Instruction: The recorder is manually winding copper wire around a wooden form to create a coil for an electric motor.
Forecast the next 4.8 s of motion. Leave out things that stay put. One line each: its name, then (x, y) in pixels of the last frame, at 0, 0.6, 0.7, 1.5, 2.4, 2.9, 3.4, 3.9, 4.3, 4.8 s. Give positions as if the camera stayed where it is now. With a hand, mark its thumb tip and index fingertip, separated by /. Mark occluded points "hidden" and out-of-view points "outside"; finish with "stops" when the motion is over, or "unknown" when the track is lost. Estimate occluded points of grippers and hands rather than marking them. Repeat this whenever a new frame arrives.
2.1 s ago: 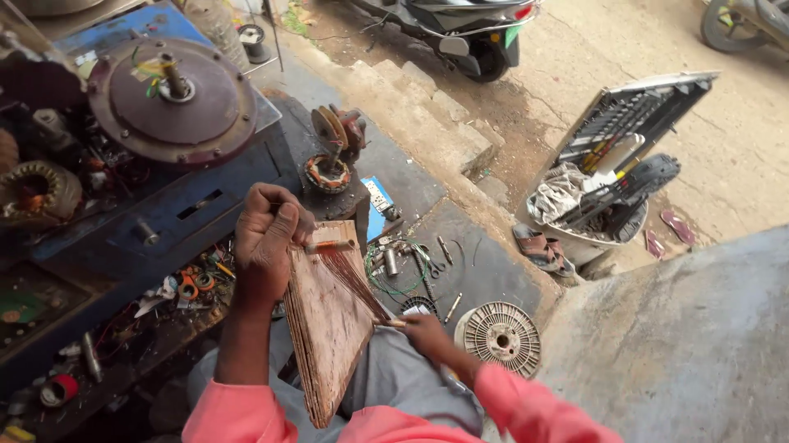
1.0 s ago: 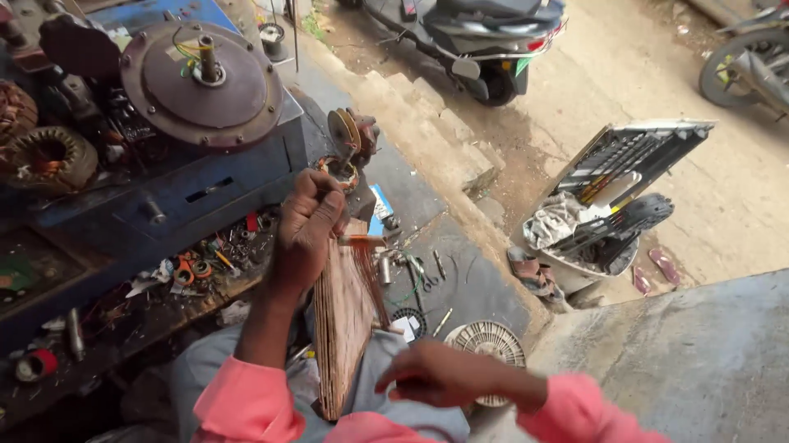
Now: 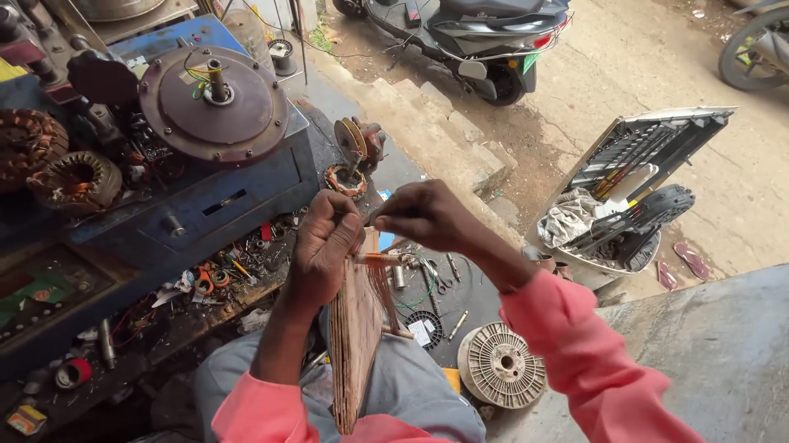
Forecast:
triangular plywood winding form with pegs: (355, 322) (348, 315) (350, 323) (351, 320) (348, 324) (346, 318) (332, 318) (336, 314) (351, 329) (342, 317)
thin copper wire coil: (383, 288) (372, 274) (377, 286) (376, 279) (375, 293) (370, 285) (370, 288) (365, 280) (383, 297) (367, 288)
left hand: (352, 217)/(353, 217) (342, 206)/(340, 208) (344, 211)/(343, 213) (350, 208)/(350, 209) (339, 221)/(338, 222) (323, 211)/(322, 214) (308, 206)/(308, 210) (301, 202)/(301, 206) (347, 227)/(349, 228) (317, 203)/(317, 206)
right hand: (384, 235)/(382, 233) (391, 323)/(381, 323) (382, 258)/(376, 259) (390, 319)/(383, 321) (381, 233)/(384, 235) (396, 408)/(385, 403) (406, 333)/(396, 329) (397, 378)/(392, 377) (382, 234)/(386, 237) (395, 392)/(391, 388)

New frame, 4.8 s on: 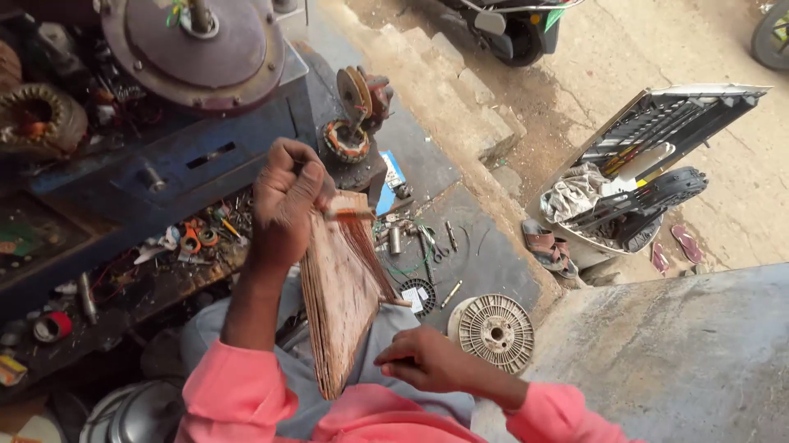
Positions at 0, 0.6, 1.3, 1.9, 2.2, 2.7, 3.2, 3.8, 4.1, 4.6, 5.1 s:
triangular plywood winding form with pegs: (339, 289) (332, 283) (339, 296) (353, 300) (336, 291) (356, 302) (345, 290) (335, 299) (344, 300) (330, 302) (351, 310)
thin copper wire coil: (366, 252) (363, 246) (361, 253) (375, 261) (367, 250) (383, 264) (364, 251) (371, 254) (377, 259) (372, 254) (383, 270)
left hand: (316, 162)/(315, 165) (304, 161)/(303, 165) (319, 185)/(320, 188) (345, 183)/(344, 189) (312, 164)/(313, 168) (358, 197)/(356, 198) (318, 169)/(316, 172) (318, 181)/(317, 185) (342, 185)/(342, 187) (313, 178)/(311, 182) (358, 207)/(358, 209)
right hand: (389, 358)/(385, 353) (407, 314)/(402, 305) (391, 274)/(393, 274) (386, 197)/(384, 194) (402, 301)/(396, 303) (389, 197)/(390, 199) (389, 346)/(382, 338) (402, 305)/(400, 304) (389, 351)/(389, 345) (405, 302)/(400, 297) (386, 213)/(386, 209)

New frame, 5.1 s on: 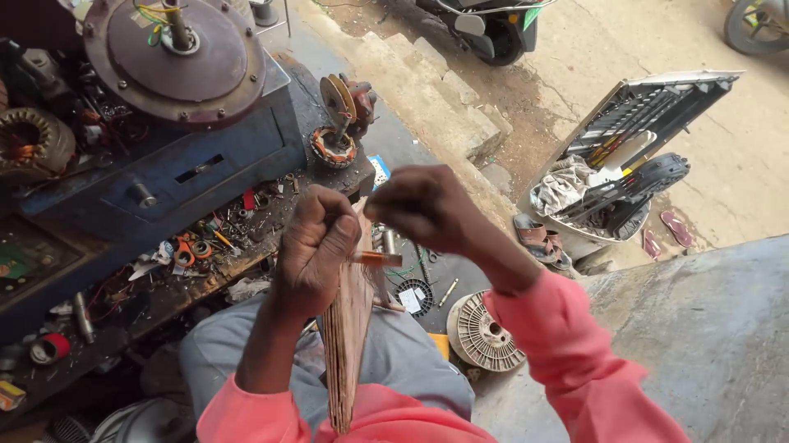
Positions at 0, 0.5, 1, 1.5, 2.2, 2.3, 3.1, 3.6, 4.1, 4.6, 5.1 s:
triangular plywood winding form with pegs: (346, 317) (331, 303) (338, 310) (344, 307) (328, 292) (336, 296) (333, 302) (346, 309) (346, 309) (328, 305) (350, 319)
thin copper wire coil: (376, 278) (356, 267) (354, 273) (362, 270) (339, 261) (350, 264) (342, 271) (354, 278) (368, 271) (346, 270) (373, 284)
left hand: (348, 217)/(348, 219) (299, 189)/(299, 191) (311, 209)/(311, 211) (321, 201)/(319, 202) (275, 181)/(274, 184) (295, 184)/(294, 185) (295, 196)/(294, 197) (325, 218)/(324, 218) (335, 212)/(335, 213) (289, 197)/(289, 198) (348, 226)/(348, 227)
right hand: (376, 222)/(375, 219) (388, 370)/(383, 362) (379, 269)/(386, 272) (374, 362)/(366, 357) (392, 339)/(387, 332) (384, 365)/(377, 358) (391, 356)/(385, 350) (377, 251)/(389, 258) (378, 326)/(368, 324) (398, 319)/(390, 312) (382, 221)/(381, 221)

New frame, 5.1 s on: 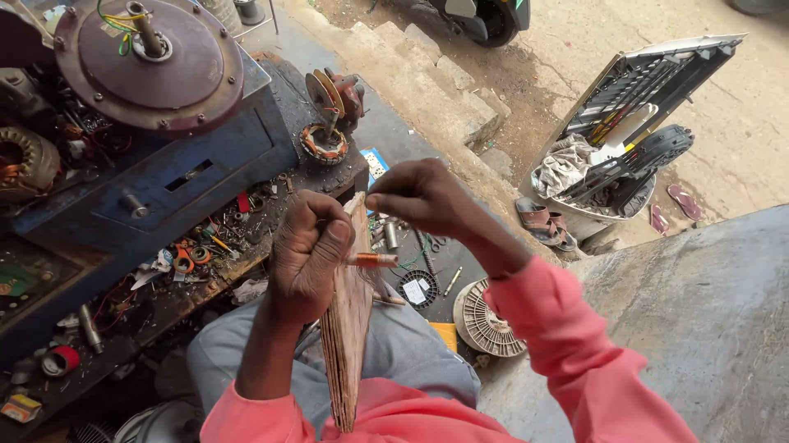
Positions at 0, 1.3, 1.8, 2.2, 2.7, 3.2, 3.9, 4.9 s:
triangular plywood winding form with pegs: (346, 315) (335, 298) (332, 304) (339, 302) (327, 306) (342, 308) (322, 305) (311, 298)
thin copper wire coil: (372, 278) (366, 258) (372, 262) (371, 264) (368, 266) (368, 270) (371, 270) (358, 255)
left hand: (339, 223)/(339, 223) (309, 184)/(311, 188) (309, 199)/(309, 200) (324, 195)/(324, 198) (301, 197)/(300, 199) (332, 212)/(332, 214) (293, 199)/(297, 201) (261, 184)/(260, 187)
right hand: (377, 215)/(376, 215) (393, 356)/(385, 350) (396, 281)/(398, 280) (389, 361)/(377, 355) (402, 294)/(399, 291) (371, 241)/(371, 236) (403, 297)/(402, 303) (399, 297)/(398, 293)

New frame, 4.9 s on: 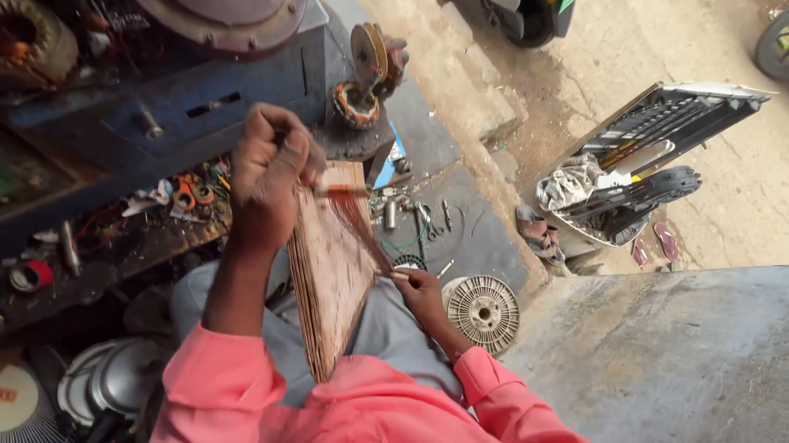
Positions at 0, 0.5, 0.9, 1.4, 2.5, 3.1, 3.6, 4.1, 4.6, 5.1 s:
triangular plywood winding form with pegs: (330, 267) (352, 284) (330, 265) (355, 285) (337, 266) (341, 282) (355, 286) (337, 275) (354, 301) (355, 280)
thin copper wire coil: (360, 228) (387, 244) (374, 225) (384, 247) (372, 225) (381, 236) (389, 248) (380, 227) (390, 249) (389, 240)
left hand: (302, 134)/(299, 137) (365, 165)/(363, 165) (317, 126)/(312, 138) (363, 170)/(360, 172) (328, 137)/(326, 141) (348, 161)/(348, 165) (369, 173)/(369, 174) (329, 143)/(330, 148) (369, 189)/(369, 190) (363, 167)/(362, 169)
right hand: (394, 279)/(392, 274) (414, 233)/(408, 230) (404, 295)/(400, 288) (397, 184)/(398, 187) (399, 286)/(394, 285) (409, 246)/(395, 243) (409, 260)/(404, 256) (406, 320)/(400, 312) (407, 195)/(407, 192) (399, 329)/(391, 326)

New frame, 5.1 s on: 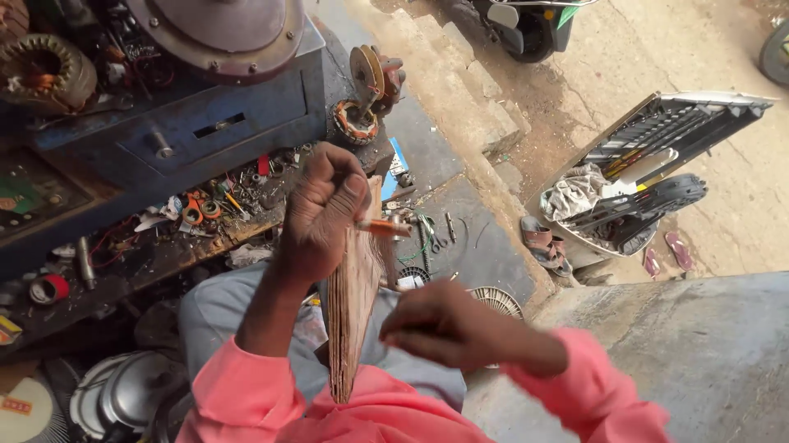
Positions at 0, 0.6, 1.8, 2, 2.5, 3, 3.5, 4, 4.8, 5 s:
triangular plywood winding form with pegs: (351, 290) (341, 285) (354, 303) (335, 281) (352, 293) (331, 284) (353, 298) (334, 284) (336, 292) (350, 296)
thin copper wire coil: (386, 252) (362, 252) (383, 266) (367, 245) (381, 256) (376, 243) (381, 256) (380, 243) (387, 245) (388, 250)
left hand: (357, 182)/(357, 184) (320, 173)/(320, 174) (359, 197)/(358, 200) (312, 161)/(311, 164) (352, 182)/(350, 185) (308, 165)/(306, 167) (360, 185)/(360, 189) (322, 159)/(321, 161) (333, 165)/(333, 170) (357, 170)/(357, 171)
right hand: (396, 340)/(389, 337) (402, 307)/(396, 308) (407, 213)/(407, 215) (396, 289)/(394, 288) (399, 332)/(393, 328) (407, 297)/(402, 293) (401, 288)/(397, 288) (408, 298)/(406, 297) (408, 290)/(399, 288) (390, 368)/(379, 362)

